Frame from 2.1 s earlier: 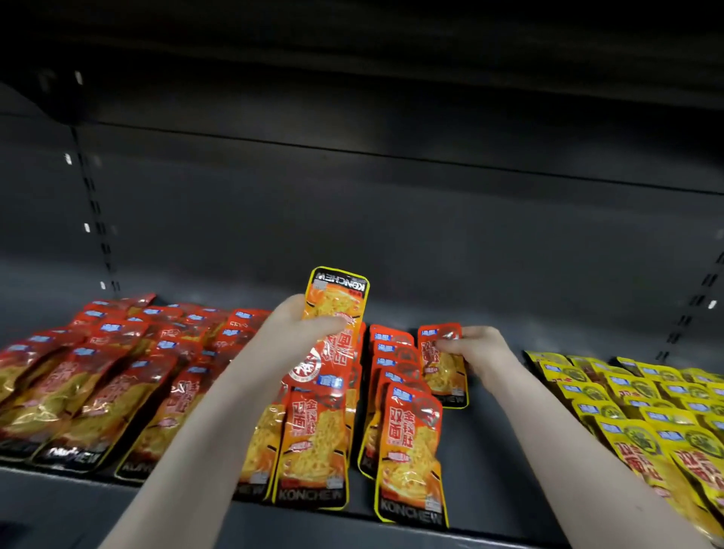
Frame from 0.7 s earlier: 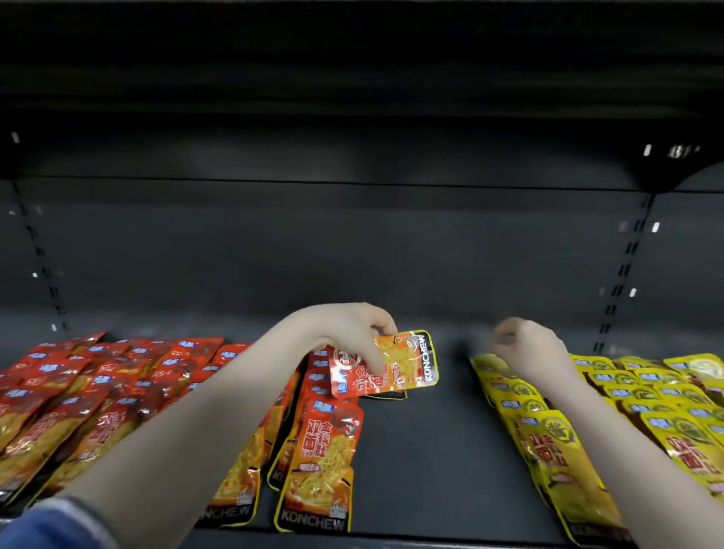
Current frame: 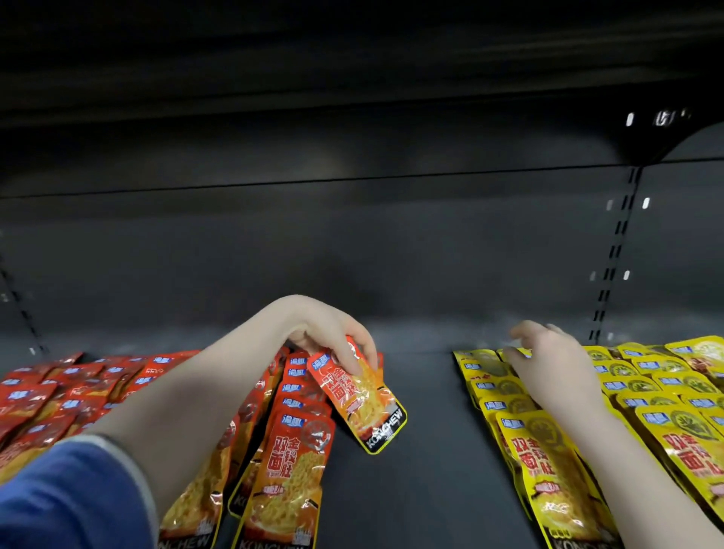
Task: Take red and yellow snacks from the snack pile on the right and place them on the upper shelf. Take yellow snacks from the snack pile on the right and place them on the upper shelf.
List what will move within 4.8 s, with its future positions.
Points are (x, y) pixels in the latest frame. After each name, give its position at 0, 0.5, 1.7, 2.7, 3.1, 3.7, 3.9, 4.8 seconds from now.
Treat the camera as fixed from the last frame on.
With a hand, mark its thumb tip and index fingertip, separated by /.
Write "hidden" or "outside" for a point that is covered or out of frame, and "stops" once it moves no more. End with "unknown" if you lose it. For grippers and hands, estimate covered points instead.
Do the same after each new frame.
red snack packet: (358, 398) (372, 388) (358, 396) (368, 386) stops
left hand: (357, 374)/(370, 368) (359, 353)/(384, 345) (363, 363)/(382, 353) (491, 370)/(465, 351) outside outside outside outside
right hand: (510, 344)/(513, 332) (521, 343)/(522, 327) (514, 350)/(515, 335) outside outside outside outside outside

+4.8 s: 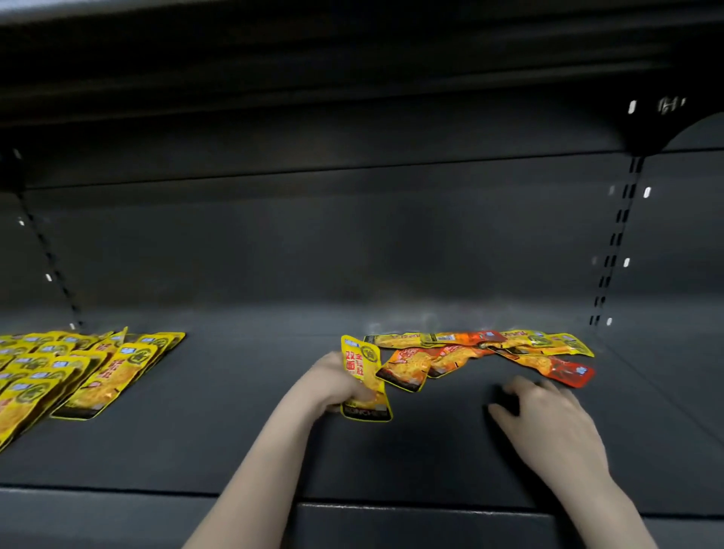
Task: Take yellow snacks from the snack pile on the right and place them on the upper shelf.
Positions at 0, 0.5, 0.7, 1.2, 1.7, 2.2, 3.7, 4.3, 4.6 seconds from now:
yellow snack packet: (364, 379) (339, 386) (340, 383) (316, 387) (267, 394) (101, 405) (110, 389) (102, 379) (83, 405)
red snack packet: (407, 368) (402, 371) (404, 369) (420, 386) (386, 374) (235, 361) (191, 377) (179, 379) (137, 366)
left hand: (375, 403)/(369, 382) (348, 383)/(328, 373) (353, 371)/(322, 366) (322, 387)/(309, 378) (274, 395)/(259, 383) (93, 394)/(76, 385) (110, 389)/(88, 376) (91, 370)/(78, 360) (12, 362)/outside
right hand: (487, 392)/(498, 377) (404, 338)/(442, 348) (395, 358)/(436, 345) (407, 390)/(417, 368) (373, 385)/(375, 368) (230, 358)/(231, 352) (188, 372)/(192, 366) (177, 373)/(180, 371) (136, 359)/(146, 355)

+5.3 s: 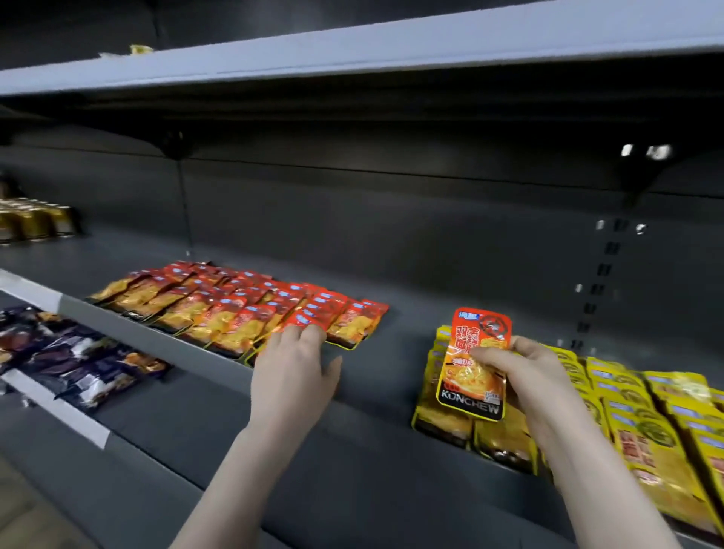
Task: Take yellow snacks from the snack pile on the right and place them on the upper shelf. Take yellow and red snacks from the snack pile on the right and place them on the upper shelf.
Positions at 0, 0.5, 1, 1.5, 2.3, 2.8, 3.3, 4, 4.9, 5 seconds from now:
red snack packet: (475, 362) (355, 340) (342, 330) stops
left hand: (339, 359)/(321, 345) (292, 305)/(284, 298) (296, 295)/(297, 282) (289, 290)/(295, 277) (284, 315)/(292, 300) (487, 403)/(481, 366) outside outside outside outside
right hand: (471, 352)/(478, 344) (356, 330)/(362, 326) (344, 328)/(346, 322) (351, 329)/(352, 334) (384, 389)/(383, 379) outside outside outside outside outside

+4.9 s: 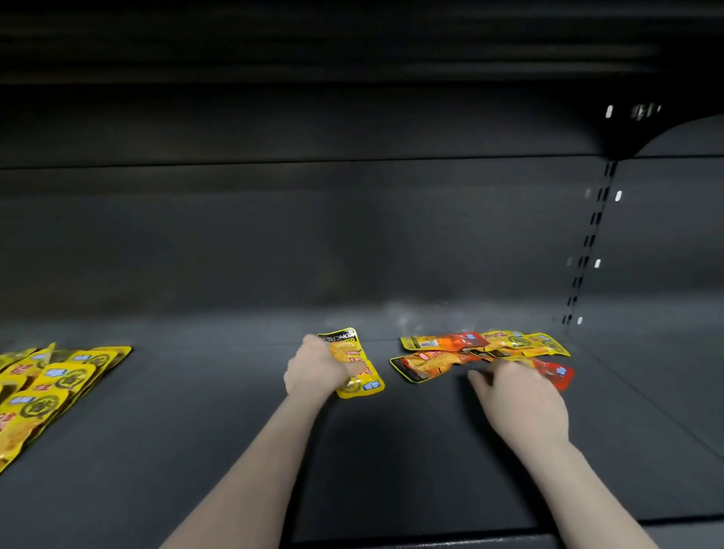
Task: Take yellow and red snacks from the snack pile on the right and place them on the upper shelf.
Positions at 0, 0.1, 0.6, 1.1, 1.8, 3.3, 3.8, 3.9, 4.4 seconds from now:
yellow snack packet: (352, 362) (352, 364) (342, 358) (326, 354) (128, 392) outside outside outside outside
red snack packet: (430, 364) (430, 364) (426, 370) (449, 389) (287, 400) (151, 414) stops
left hand: (361, 365)/(320, 352) (362, 366)/(322, 350) (355, 362)/(331, 351) (344, 363)/(329, 351) (150, 397)/(139, 382) outside outside outside outside/(33, 386)
right hand: (473, 362)/(488, 369) (466, 365)/(488, 373) (426, 352)/(475, 344) (435, 390)/(439, 382) (275, 394)/(278, 392) (148, 409)/(158, 406) stops

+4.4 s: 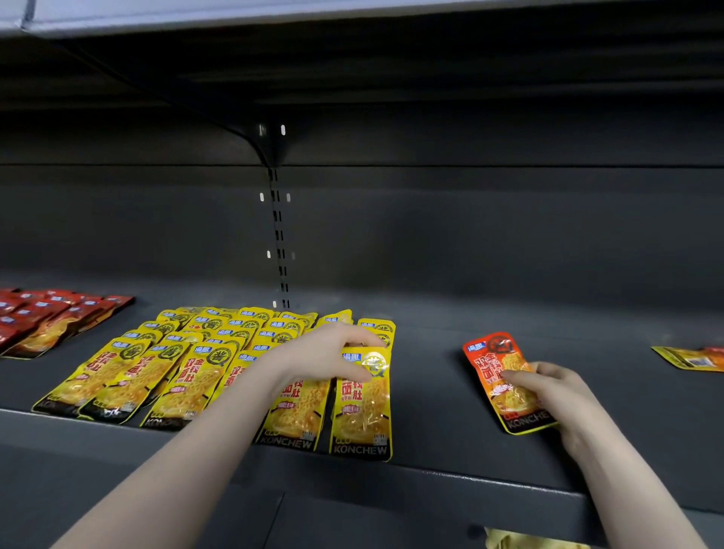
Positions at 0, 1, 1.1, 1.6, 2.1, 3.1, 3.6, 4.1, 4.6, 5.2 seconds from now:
red snack packet: (509, 383) (510, 388) (509, 387) (483, 362) (273, 335) (52, 354) (74, 362) (73, 368) (73, 368) hidden
left hand: (373, 373)/(389, 342) (382, 386)/(390, 366) (382, 385)/(387, 366) (318, 368)/(307, 366) (94, 359)/(95, 355) outside outside outside (9, 312)/(32, 294) (344, 393)/(354, 360)
right hand: (499, 376)/(503, 376) (501, 382)/(503, 382) (502, 383)/(502, 382) (474, 358)/(477, 353) (241, 331)/(246, 325) (10, 347)/(15, 336) (22, 351)/(41, 357) (34, 335)/(58, 333) (99, 330)/(120, 325) (522, 504)/(527, 506)

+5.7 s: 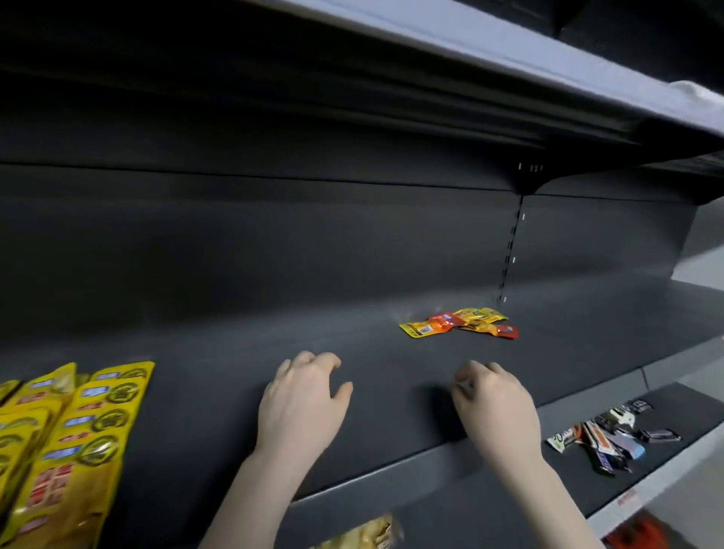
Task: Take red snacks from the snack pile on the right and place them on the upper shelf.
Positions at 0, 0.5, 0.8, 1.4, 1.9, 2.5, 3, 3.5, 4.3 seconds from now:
red snack packet: (431, 326) (431, 326) (435, 325) (433, 338) (416, 336) (415, 334) (394, 345) (282, 378) outside
red snack packet: (492, 329) (492, 329) (491, 329) (485, 329) (496, 334) (481, 349) (479, 329) (407, 337) (21, 350)
left hand: (349, 369)/(342, 346) (447, 327)/(431, 320) (445, 321)/(432, 322) (460, 341)/(430, 325) (435, 335)/(425, 326) (437, 331)/(425, 322) (421, 336)/(408, 331) (316, 370)/(301, 360) outside
right hand: (457, 377)/(457, 372) (517, 318)/(518, 319) (507, 314)/(506, 316) (492, 325)/(494, 321) (513, 331)/(503, 326) (492, 350)/(490, 341) (490, 333)/(488, 323) (415, 338)/(420, 324) outside/(19, 324)

